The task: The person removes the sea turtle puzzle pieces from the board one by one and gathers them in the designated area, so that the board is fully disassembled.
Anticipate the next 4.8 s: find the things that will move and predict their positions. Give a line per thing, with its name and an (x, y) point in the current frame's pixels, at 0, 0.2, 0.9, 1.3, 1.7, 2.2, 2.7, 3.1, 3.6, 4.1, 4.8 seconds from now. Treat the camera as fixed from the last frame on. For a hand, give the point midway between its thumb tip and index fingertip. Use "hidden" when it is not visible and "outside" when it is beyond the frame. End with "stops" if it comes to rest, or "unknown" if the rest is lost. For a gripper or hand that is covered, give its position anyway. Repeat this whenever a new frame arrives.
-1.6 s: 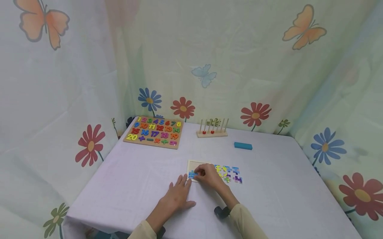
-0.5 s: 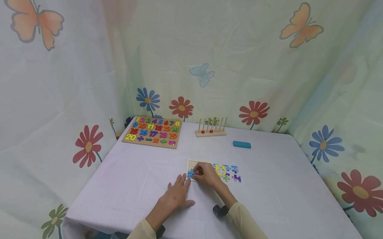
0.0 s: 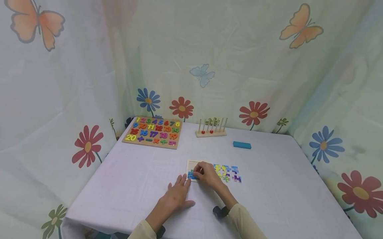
blue corner puzzle piece: (191, 175) (192, 174) (197, 172) (207, 170) (213, 172) (218, 178) (219, 185) stops
right hand: (202, 173) (202, 173) (207, 169) (217, 167) (223, 169) (229, 176) (230, 182) (229, 183) (229, 183) stops

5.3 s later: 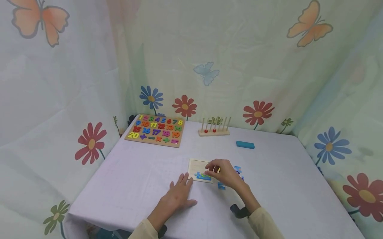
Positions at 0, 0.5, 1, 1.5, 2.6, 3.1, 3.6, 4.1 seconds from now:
right hand: (214, 171) (208, 172) (208, 176) (208, 178) (208, 177) (209, 177) (209, 175) (211, 173)

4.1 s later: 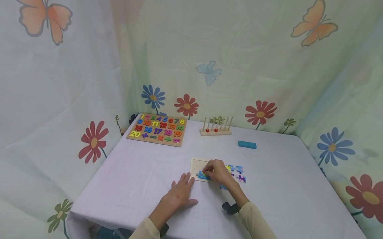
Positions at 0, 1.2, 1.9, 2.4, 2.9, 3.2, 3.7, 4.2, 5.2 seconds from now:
blue and green edge puzzle piece: (202, 175) (212, 173) (231, 183) (234, 187) stops
right hand: (212, 173) (224, 171) (243, 177) (246, 181) (245, 183) (245, 183) (243, 187) (245, 176) (217, 172)

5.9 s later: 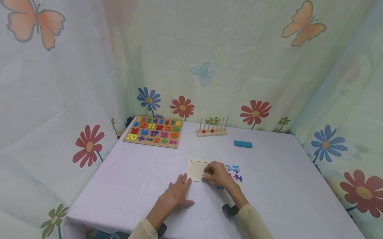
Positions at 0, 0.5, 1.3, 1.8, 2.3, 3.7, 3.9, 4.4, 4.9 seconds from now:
blue, green and pink corner puzzle piece: (206, 176) (206, 176) (206, 177) (206, 177) (207, 177) (230, 174) (235, 176) (240, 182) (243, 189)
right hand: (211, 175) (212, 175) (213, 175) (214, 173) (215, 171) (239, 169) (243, 171) (249, 176) (252, 181)

